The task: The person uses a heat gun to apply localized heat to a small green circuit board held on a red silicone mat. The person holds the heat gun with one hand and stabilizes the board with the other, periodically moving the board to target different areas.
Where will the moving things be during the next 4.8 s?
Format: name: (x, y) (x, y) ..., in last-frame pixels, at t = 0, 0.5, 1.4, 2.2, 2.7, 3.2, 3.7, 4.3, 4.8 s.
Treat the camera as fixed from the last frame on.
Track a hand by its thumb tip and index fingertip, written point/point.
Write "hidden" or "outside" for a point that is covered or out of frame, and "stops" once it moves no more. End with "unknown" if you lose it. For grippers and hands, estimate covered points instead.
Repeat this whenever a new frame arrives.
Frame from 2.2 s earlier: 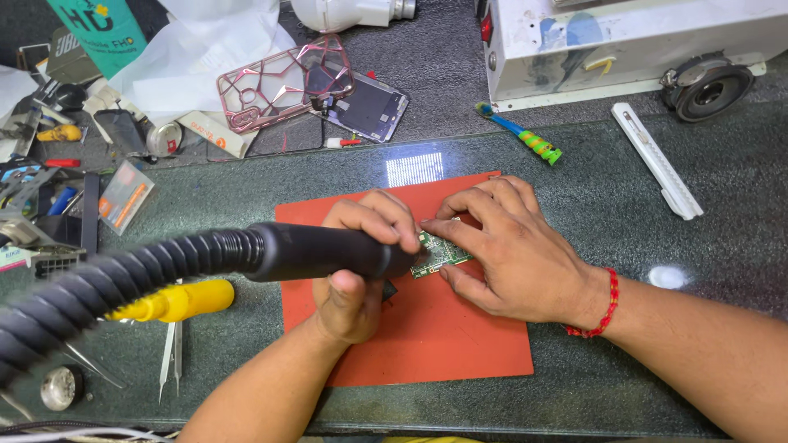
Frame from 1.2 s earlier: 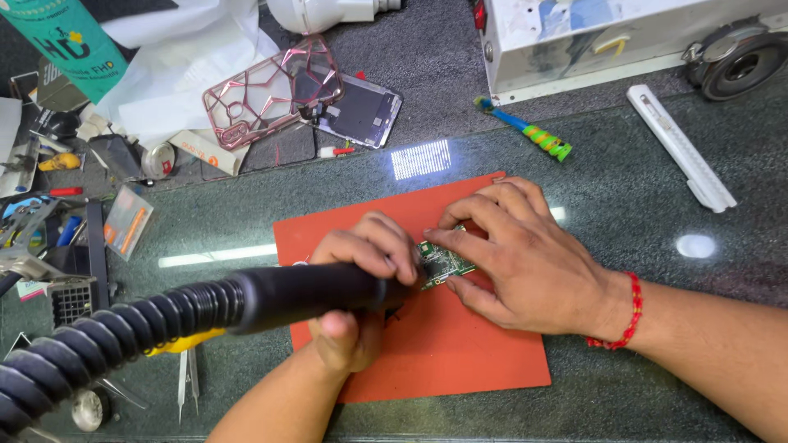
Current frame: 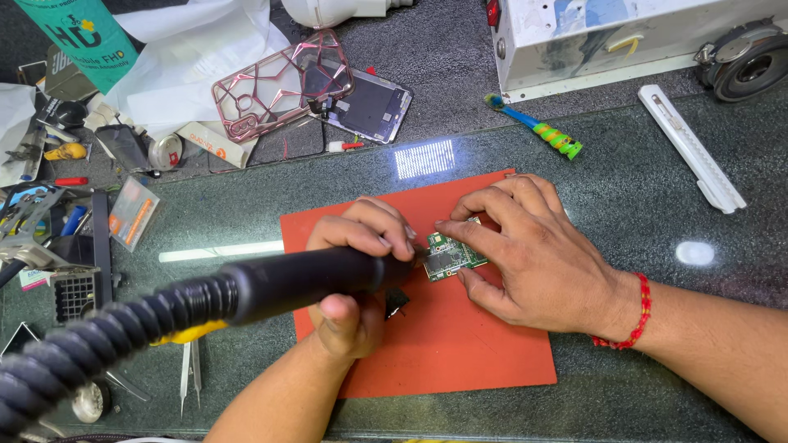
black heat gun with ribbed hose: (314, 277) (320, 291) (326, 288) (328, 286) (329, 286) (338, 290) (331, 292) (322, 283) (329, 284)
left hand: (334, 316)/(382, 252) (336, 328)/(390, 272) (342, 326)/(391, 263) (345, 327)/(395, 266) (351, 322)/(393, 260) (357, 328)/(399, 269) (355, 329)/(396, 265) (342, 321)/(387, 256) (346, 324)/(396, 260)

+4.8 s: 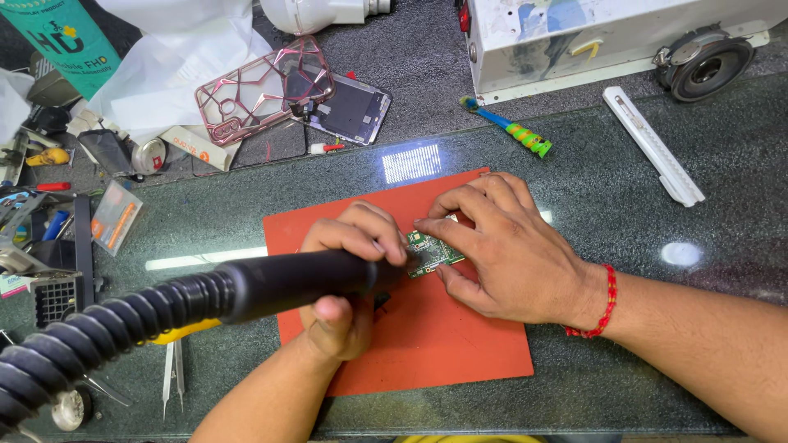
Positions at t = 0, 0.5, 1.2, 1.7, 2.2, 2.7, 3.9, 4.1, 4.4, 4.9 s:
black heat gun with ribbed hose: (310, 279) (317, 281) (291, 276) (300, 272) (302, 274) (299, 266) (303, 249) (312, 252) (317, 247) (304, 257)
small green circuit board: (435, 250) (437, 249) (431, 249) (433, 249) (434, 250) (434, 250) (429, 256) (429, 258) (426, 260) (423, 261)
left hand: (326, 316)/(375, 256) (330, 316)/(380, 259) (313, 307)/(361, 248) (318, 300)/(365, 249) (324, 302)/(369, 250) (317, 299)/(364, 245) (309, 277)/(353, 237) (317, 273)/(364, 238) (318, 268)/(366, 242) (310, 281)/(360, 250)
right hand: (449, 275)/(426, 230) (450, 276)/(427, 229) (446, 275)/(424, 233) (446, 275)/(421, 229) (448, 276)/(423, 229) (448, 275)/(425, 228) (442, 281)/(415, 236) stops

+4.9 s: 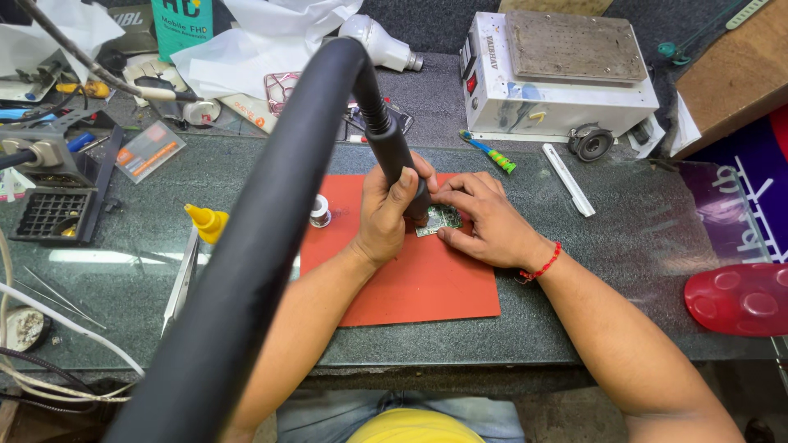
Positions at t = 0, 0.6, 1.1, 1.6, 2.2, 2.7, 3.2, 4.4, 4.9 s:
black heat gun with ribbed hose: (396, 165) (393, 165) (379, 162) (414, 169) (358, 160) (376, 164) (381, 165) (387, 167) (391, 169)
left hand: (408, 172)/(426, 176) (404, 167)/(421, 169) (389, 167)/(410, 169) (448, 199)/(460, 196) (370, 164)/(389, 167) (395, 177)/(411, 171) (401, 177)/(413, 172) (412, 179)/(417, 172) (418, 182)/(423, 174)
right hand: (445, 235)/(434, 200) (445, 238)/(434, 200) (418, 218)/(412, 175) (428, 231)/(418, 205) (441, 242)/(434, 202) (442, 240)/(431, 201) stops

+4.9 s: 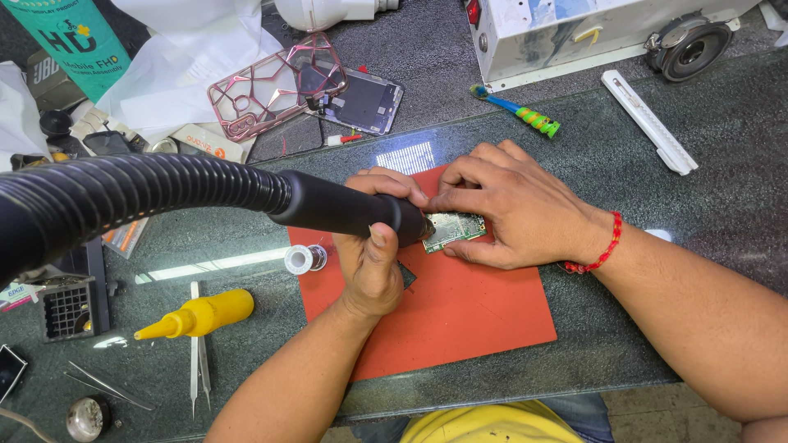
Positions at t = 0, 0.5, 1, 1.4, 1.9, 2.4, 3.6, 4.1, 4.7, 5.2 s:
black heat gun with ribbed hose: (351, 212) (360, 212) (363, 216) (360, 217) (356, 217) (362, 223) (339, 217) (326, 209) (342, 209) (337, 212)
left hand: (387, 230)/(403, 193) (392, 235)/(410, 196) (396, 239)/(413, 200) (395, 242)/(410, 203) (390, 236)/(403, 199) (397, 245)/(408, 203) (366, 233)/(391, 196) (361, 232)/(386, 200) (372, 235)/(396, 199) (373, 234)/(392, 191)

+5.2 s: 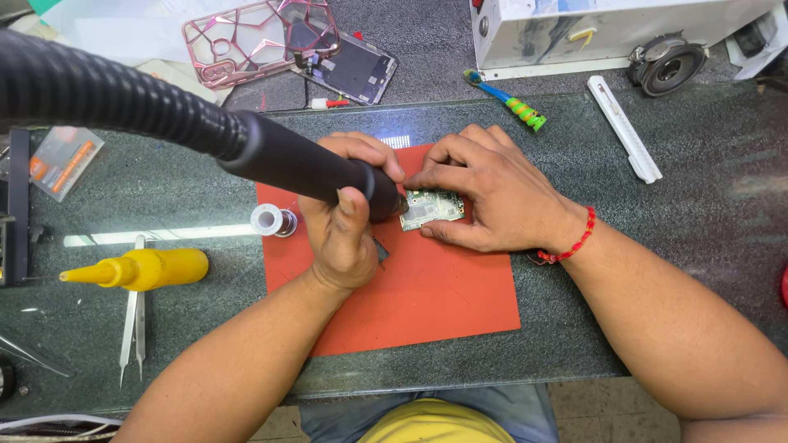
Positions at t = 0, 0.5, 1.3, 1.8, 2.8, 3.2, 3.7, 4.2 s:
left hand: (352, 198)/(374, 160) (360, 207)/(384, 175) (365, 209)/(382, 173) (351, 203)/(374, 168) (362, 211)/(374, 166) (360, 206)/(375, 167) stops

